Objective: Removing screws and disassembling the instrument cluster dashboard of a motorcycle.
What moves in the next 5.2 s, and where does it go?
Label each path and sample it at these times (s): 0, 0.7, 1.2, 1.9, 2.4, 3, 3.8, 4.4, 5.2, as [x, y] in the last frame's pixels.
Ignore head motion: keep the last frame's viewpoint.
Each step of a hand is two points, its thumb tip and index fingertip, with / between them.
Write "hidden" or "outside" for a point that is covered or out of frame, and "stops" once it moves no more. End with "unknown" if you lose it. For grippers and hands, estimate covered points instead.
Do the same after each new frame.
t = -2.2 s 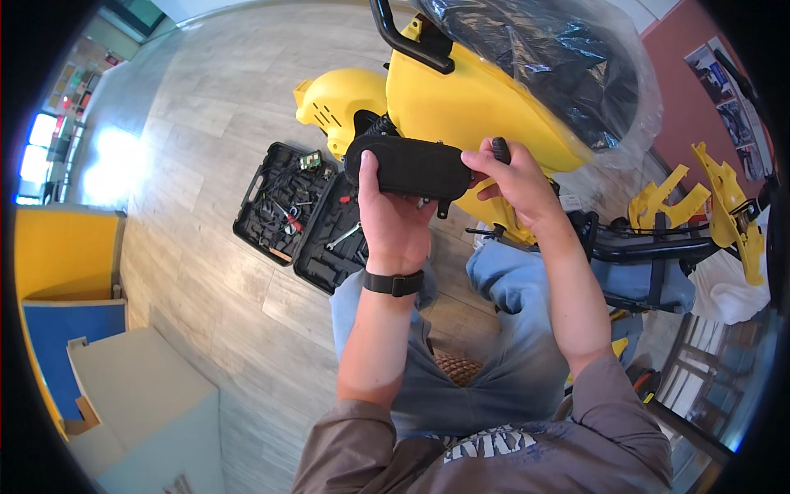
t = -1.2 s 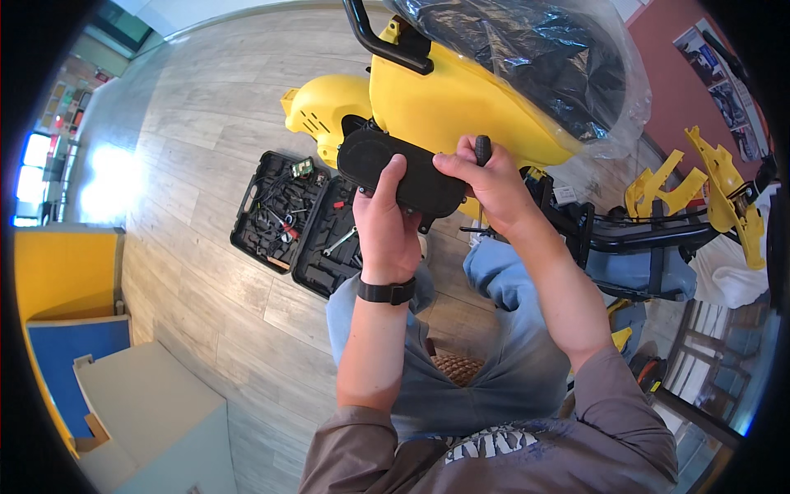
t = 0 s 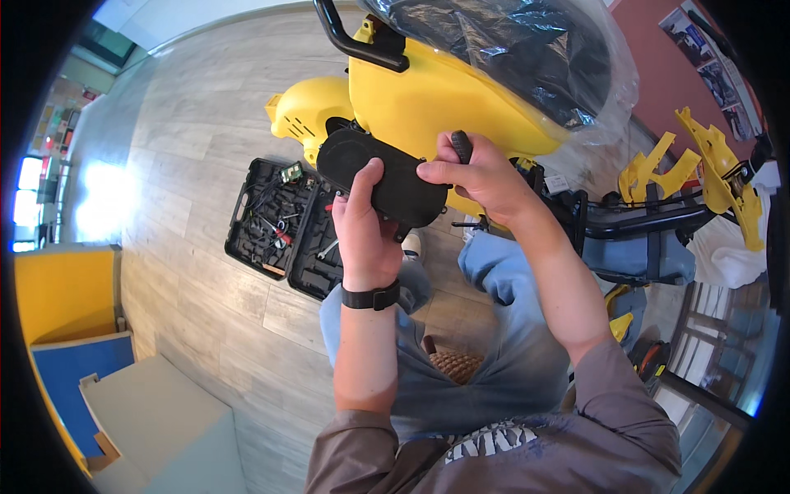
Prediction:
black oval instrument cluster: [383, 178] [351, 182] [347, 191] [362, 185] [372, 181] [374, 178] [390, 178] [396, 180] [398, 181]
black-handled screwdriver: [462, 148] [446, 160] [443, 168] [452, 156] [473, 139] [513, 145] [487, 149] stops
left hand: [379, 164]/[381, 156] [352, 173]/[357, 155] [345, 189]/[355, 165] [371, 177]/[371, 164] [381, 173]/[378, 155] [387, 170]/[374, 146] [413, 175]/[400, 151] [420, 178]/[410, 154] [420, 179]/[408, 154]
right hand: [420, 173]/[457, 167] [407, 181]/[437, 184] [404, 207]/[444, 188] [404, 186]/[447, 176] [431, 149]/[455, 158] [508, 121]/[521, 125] [468, 122]/[488, 125] [463, 139]/[477, 123] [485, 139]/[485, 112]

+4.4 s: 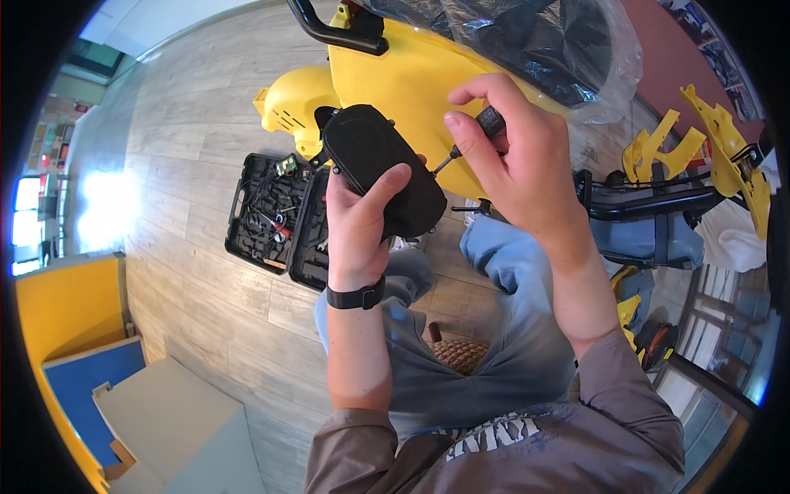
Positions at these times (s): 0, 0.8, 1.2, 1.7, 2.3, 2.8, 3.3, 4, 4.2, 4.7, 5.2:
right hand: [450, 123]/[465, 105] [474, 122]/[473, 92] [462, 130]/[459, 115] [464, 115]/[477, 108] [455, 121]/[463, 105] [472, 115]/[478, 107] [456, 132]/[471, 116] [467, 115]/[478, 109] [456, 126]/[477, 119] [460, 121]/[483, 113] [452, 120]/[469, 117]

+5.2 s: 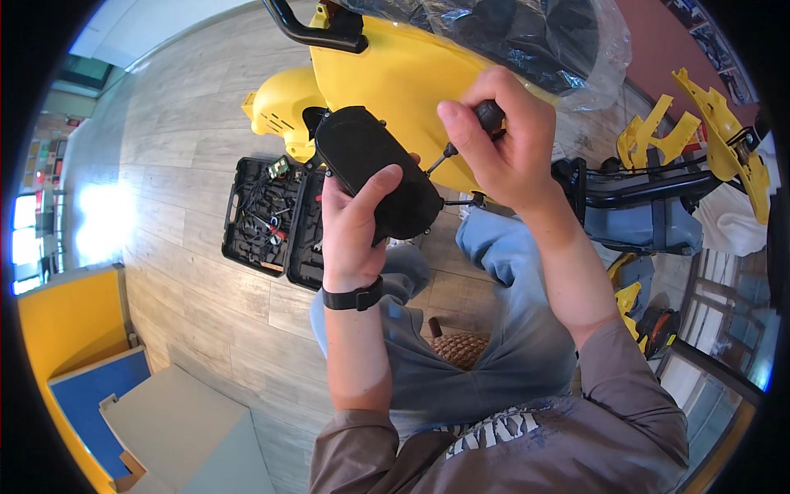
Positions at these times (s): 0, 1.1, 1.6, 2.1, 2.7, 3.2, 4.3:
black oval instrument cluster: [378, 172] [376, 172] [368, 172] [375, 172] [366, 172] [371, 173] [359, 175]
black-handled screwdriver: [473, 131] [465, 126] [461, 133] [473, 132] [456, 127] [480, 142] [466, 101]
left hand: [398, 170]/[388, 144] [395, 168]/[385, 142] [390, 169]/[381, 144] [399, 169]/[392, 143] [390, 168]/[377, 142] [384, 167]/[380, 141] [367, 161]/[359, 139]
right hand: [434, 114]/[452, 111] [473, 113]/[454, 85] [448, 115]/[453, 105] [444, 113]/[463, 104] [449, 119]/[455, 104] [450, 118]/[476, 120] [423, 128]/[425, 124]

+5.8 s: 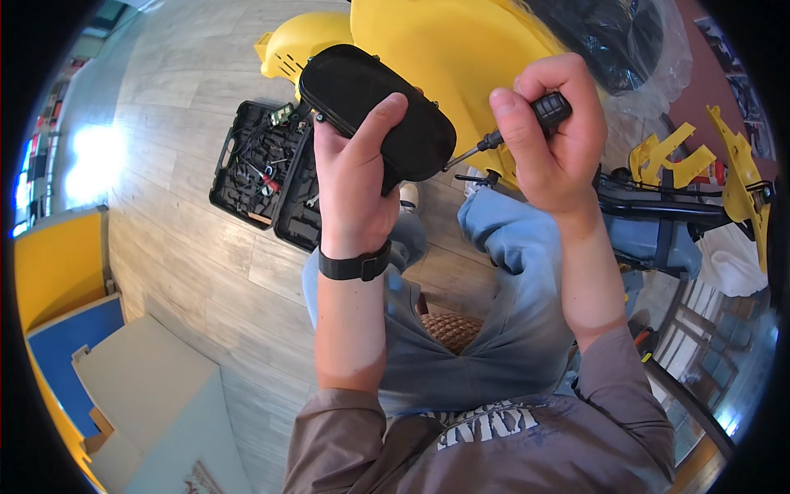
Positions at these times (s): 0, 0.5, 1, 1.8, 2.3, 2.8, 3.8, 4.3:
black oval instrument cluster: [378, 112] [382, 112] [386, 115] [394, 115] [394, 114] [399, 114] [393, 114] [376, 113]
black-handled screwdriver: [515, 130] [504, 126] [502, 136] [505, 128] [498, 123] [503, 126] [515, 137] [536, 117]
left hand: [401, 98]/[386, 75] [408, 101]/[388, 75] [411, 105]/[393, 80] [414, 97]/[403, 78] [418, 102]/[406, 78] [424, 103]/[406, 83] [417, 102]/[403, 79] [388, 91]/[389, 78]
right hand: [493, 92]/[519, 96] [475, 110]/[495, 93] [494, 118]/[485, 92] [506, 111]/[488, 84] [490, 112]/[500, 90] [496, 107]/[480, 74] [496, 116]/[521, 100] [590, 100]/[558, 76]

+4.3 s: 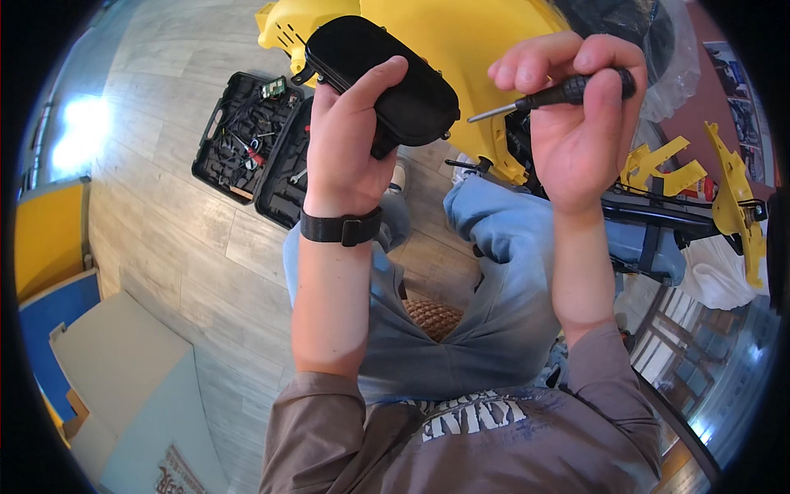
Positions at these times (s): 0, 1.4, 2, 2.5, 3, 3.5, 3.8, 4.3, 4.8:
black oval instrument cluster: [381, 80] [341, 76] [341, 76] [338, 73] [335, 70] [332, 70] [334, 68] [326, 73] [346, 72]
black-handled screwdriver: [555, 95] [467, 96] [493, 89] [496, 103] [483, 132] [488, 108] [481, 90] [478, 97] [448, 94]
left hand: [397, 59]/[398, 48] [338, 51]/[349, 46] [342, 52]/[344, 44] unknown
right hand: [610, 86]/[581, 60] [422, 107]/[429, 100] [441, 87]/[444, 78] [441, 97]/[441, 91] [437, 105]/[435, 97] [428, 112]/[428, 98] [426, 103]/[424, 102] [412, 104]/[418, 98] [401, 92]/[399, 109]

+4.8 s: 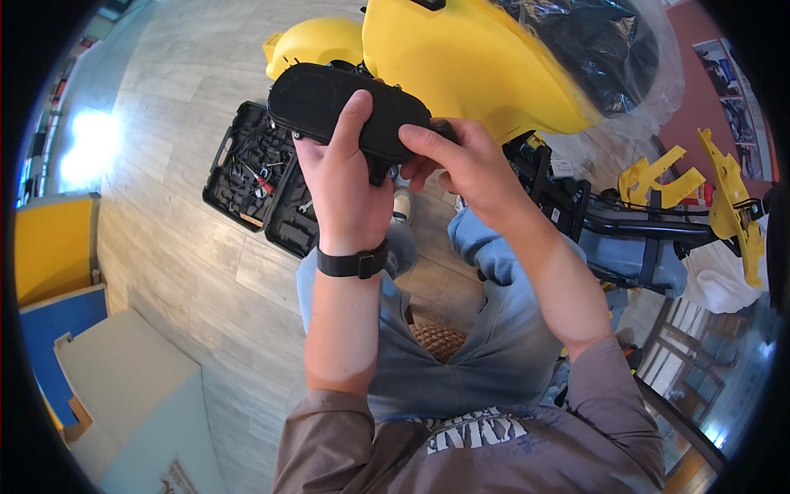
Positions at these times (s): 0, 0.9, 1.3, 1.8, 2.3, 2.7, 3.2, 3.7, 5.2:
black oval instrument cluster: [351, 112] [360, 108] [357, 110] [340, 113] [333, 114] [338, 112] stops
black-handled screwdriver: [444, 131] [458, 130] [456, 132] [469, 124] [459, 146] [458, 146] [454, 155] [437, 160] [527, 123]
left hand: [356, 98]/[345, 88] [329, 95]/[354, 87] [322, 97]/[350, 87] [303, 101]/[330, 84] [300, 101]/[324, 87] [308, 95]/[328, 85] [311, 96]/[330, 88] [315, 95]/[324, 94] [316, 98]/[325, 93]
right hand: [402, 131]/[400, 146] [419, 125]/[413, 135] [417, 123]/[415, 136] [427, 124]/[422, 148] [415, 134]/[427, 126] [427, 140]/[429, 133] [431, 140]/[435, 128] [433, 163]/[433, 140] [509, 100]/[525, 102]

